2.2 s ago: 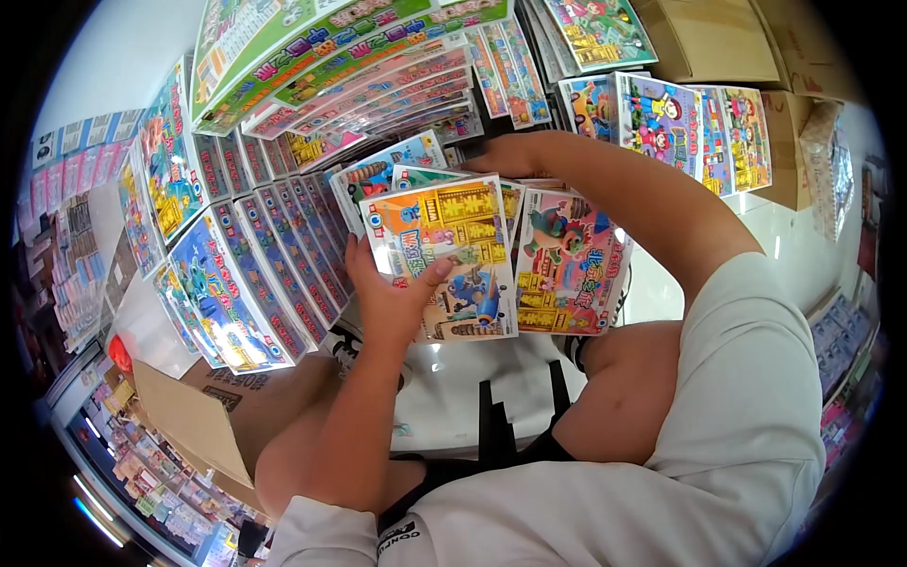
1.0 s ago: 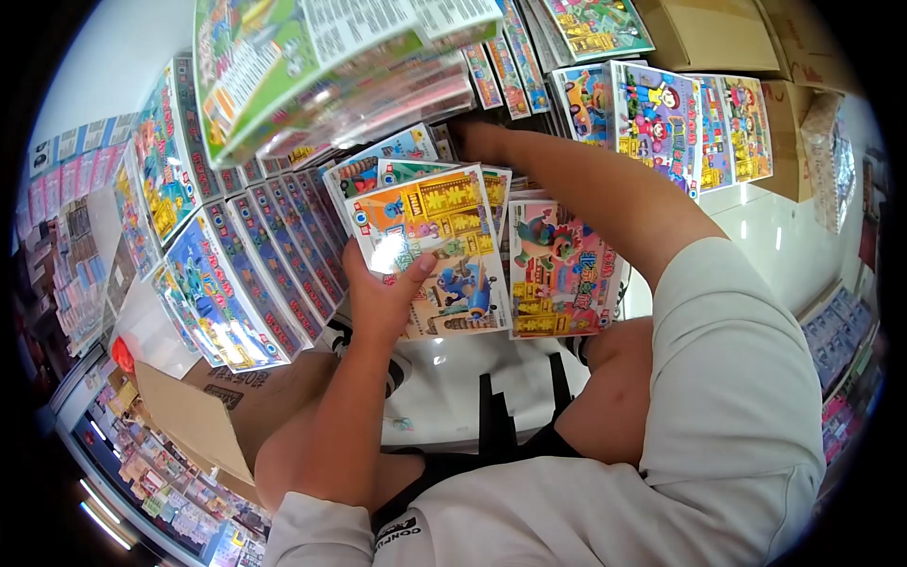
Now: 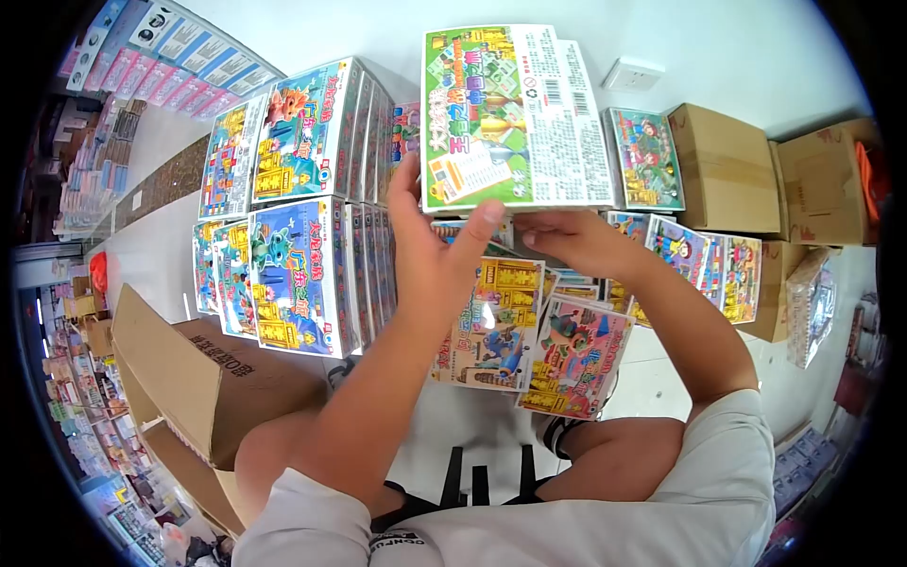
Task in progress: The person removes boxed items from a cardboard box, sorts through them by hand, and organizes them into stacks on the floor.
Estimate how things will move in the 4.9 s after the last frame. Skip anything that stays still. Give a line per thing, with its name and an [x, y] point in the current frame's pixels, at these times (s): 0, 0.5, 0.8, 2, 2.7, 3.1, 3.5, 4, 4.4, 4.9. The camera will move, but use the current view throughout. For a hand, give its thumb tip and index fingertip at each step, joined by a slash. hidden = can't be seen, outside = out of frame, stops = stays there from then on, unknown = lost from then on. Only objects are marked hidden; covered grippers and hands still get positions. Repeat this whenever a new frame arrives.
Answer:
stack of game boxes with green top: [507, 120] [501, 93] [500, 93] [505, 139] [529, 154] [515, 178] stops
stack of game boxes with orange top: [489, 322] [489, 322] [489, 322] [489, 322] [489, 322] [486, 319] [480, 311] [448, 279] [430, 276] [431, 267]
left hand: [494, 204]/[418, 163] [363, 98]/[421, 103] [424, 41]/[478, 73] [432, 133]/[460, 142] [444, 138]/[473, 144] [462, 293]/[419, 263] [458, 382]/[425, 387] [430, 322]/[450, 322] [431, 322]/[453, 326] [472, 351]/[469, 342]
right hand: [528, 239]/[517, 226] [619, 140]/[597, 157] [545, 55]/[512, 75] [580, 128]/[529, 128] [576, 146]/[542, 156] [552, 253]/[542, 251] [522, 291]/[531, 234] [457, 258]/[459, 263] [476, 235]/[464, 256] [491, 245]/[494, 245]

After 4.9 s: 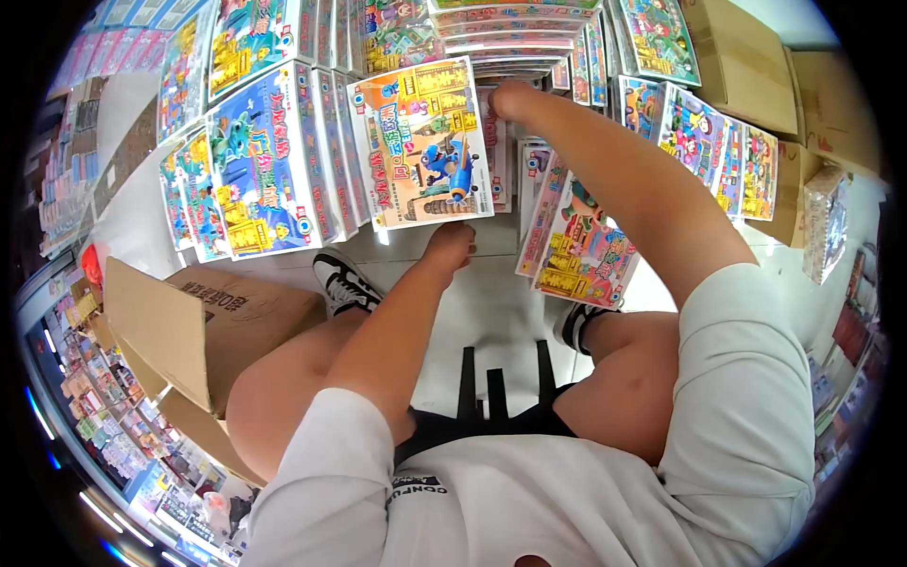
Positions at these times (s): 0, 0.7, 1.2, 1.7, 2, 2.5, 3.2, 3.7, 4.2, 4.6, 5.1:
stack of game boxes with orange top: [421, 143] [424, 150] [416, 151] [426, 156] [423, 157] [415, 154] [445, 142] [480, 150] [469, 158] [465, 152] [438, 149]
left hand: [476, 233]/[471, 225] [455, 189]/[468, 177] [356, 202]/[388, 175] [324, 195]/[354, 163] [349, 192]/[379, 164] [379, 173]/[415, 150] [227, 172]/[288, 162] [164, 175]/[190, 178] [164, 168]/[195, 175] [164, 170]/[195, 176] [137, 193]/[129, 183]
right hand: [489, 111]/[491, 114] [484, 133]/[490, 140] [485, 132]/[487, 137] [477, 116]/[481, 124] [477, 113]/[465, 124] [477, 112]/[455, 121] [472, 102]/[451, 116] [493, 122]/[475, 136] [485, 119]/[469, 135] [482, 118]/[466, 134] [506, 98]/[478, 111]

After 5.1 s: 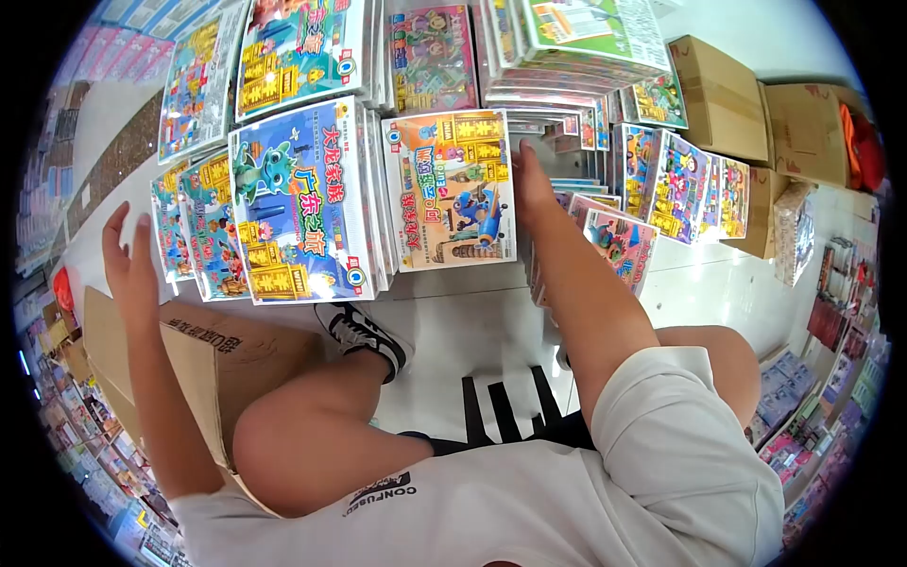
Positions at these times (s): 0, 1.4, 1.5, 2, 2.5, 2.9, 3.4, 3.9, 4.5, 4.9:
stack of game boxes with pink top: [616, 244] [616, 244] [616, 244] [616, 244] [606, 269] [599, 268] [577, 257] [573, 256] [551, 259] [535, 218]
left hand: [140, 218]/[128, 205] [427, 264]/[427, 211] [407, 255]/[399, 187] [372, 225]/[362, 149] [370, 220]/[368, 154] [608, 323]/[584, 295] [565, 245]/[556, 234] [533, 242]/[559, 247] [506, 253]/[532, 250] [479, 231]/[505, 221]
right hand: [520, 142]/[489, 151] [337, 25]/[355, 46] [333, 26]/[358, 45] [369, 45]/[377, 52] [631, 264]/[651, 279] [622, 251]/[606, 241] [615, 239]/[594, 228] [604, 243]/[587, 243] [573, 232]/[563, 230] [569, 198]/[554, 198]

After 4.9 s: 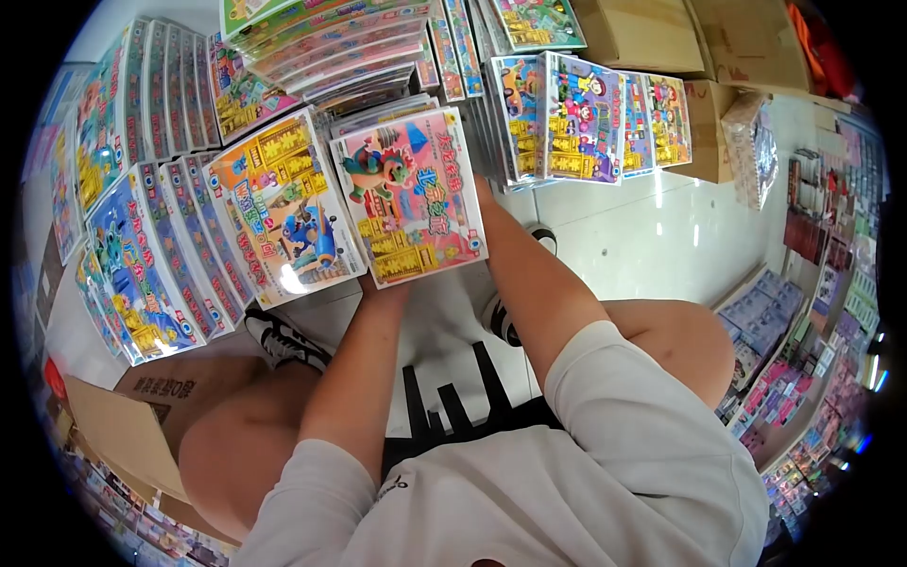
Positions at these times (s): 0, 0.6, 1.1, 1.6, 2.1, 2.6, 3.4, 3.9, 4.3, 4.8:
stack of game boxes with pink top: [411, 196] [396, 169] [389, 169] [391, 167] [397, 162] [386, 191] stops
large open cardboard box: [142, 432] [142, 432] [142, 432] [142, 432] [142, 432] [142, 432] [212, 516] [243, 543] [238, 497] [238, 497]
bunch of lavender game boxes: hidden hidden hidden hidden hidden [183, 458] [183, 458] [183, 458] [232, 438] [231, 444]
left hand: [352, 227]/[379, 207] [373, 199]/[406, 177] [386, 194]/[414, 175] [374, 199]/[401, 178] [364, 228]/[392, 212] outside/[463, 555] [300, 533]/[293, 532] [314, 559]/[321, 547] [261, 454]/[224, 448] [274, 455]/[228, 441]
right hand: [447, 163]/[434, 166] [455, 163]/[437, 162] [459, 171]/[442, 175] [464, 160]/[419, 169] [470, 164]/[419, 173] [394, 345]/[391, 306] [608, 441]/[595, 402] [568, 391]/[556, 340] [532, 389]/[523, 342] [526, 359]/[521, 316]

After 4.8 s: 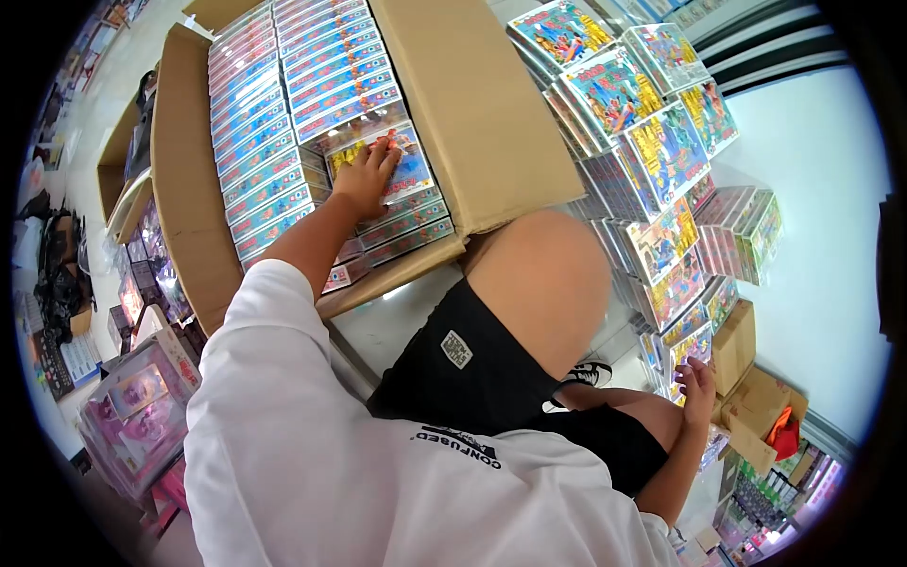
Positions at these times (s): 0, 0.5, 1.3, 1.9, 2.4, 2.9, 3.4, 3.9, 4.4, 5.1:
bunch of lavender game boxes: [371, 149] [368, 146] [356, 122] [354, 135] [341, 148] [352, 161] [340, 169] [322, 166] [776, 319] [724, 419]
bunch of blue game boxes: [340, 85] [340, 85] [340, 85] [340, 85] [340, 85] [340, 85] [347, 75] [314, 57] [227, 43] [691, 350]
left hand: [383, 212]/[395, 149] [382, 197]/[401, 151] [341, 156]/[328, 87] [344, 102]/[329, 75] [344, 94]/[335, 34] [345, 106]/[342, 48] [335, 109]/[337, 47] [312, 90]/[300, 31] [116, 153]/[173, 71] [714, 368]/[697, 339]
right hand: [688, 369]/[688, 359] [701, 318]/[700, 309] [377, 132]/[354, 89] [384, 139]/[360, 98] [384, 167]/[361, 115] [377, 182]/[335, 132] [360, 173]/[305, 138] [395, 194]/[351, 28] [770, 386]/[778, 327] [733, 438]/[727, 409]

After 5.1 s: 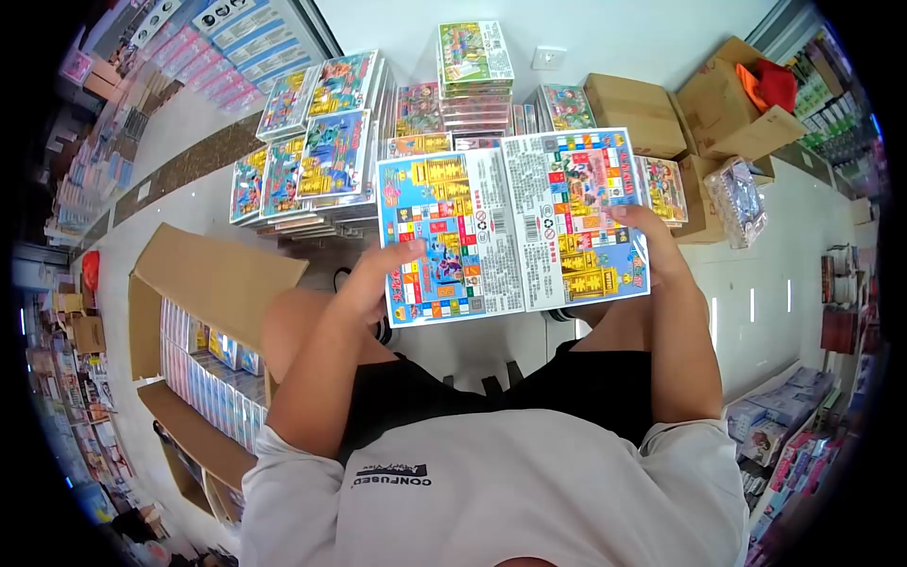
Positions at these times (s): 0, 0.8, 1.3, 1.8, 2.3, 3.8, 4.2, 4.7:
bunch of lavender game boxes: [578, 217] [494, 155] [490, 154] [494, 125] stops
bunch of blue game boxes: [449, 237] [342, 175] [356, 172] [391, 180] [416, 199] [396, 101] [402, 96] [398, 89]
left hand: [422, 244]/[433, 229] [304, 181]/[321, 165] [321, 174]/[339, 164] [351, 204]/[356, 168] [265, 188]/[340, 169] [362, 79]/[375, 95] [362, 87]/[377, 101] [374, 84]/[372, 94]
right hand: [619, 211]/[593, 196] [509, 147]/[506, 152] [503, 152]/[512, 151] [410, 171]/[409, 136] [460, 236]/[443, 198] [417, 88]/[421, 105] [412, 81]/[423, 94] [409, 80]/[418, 93]

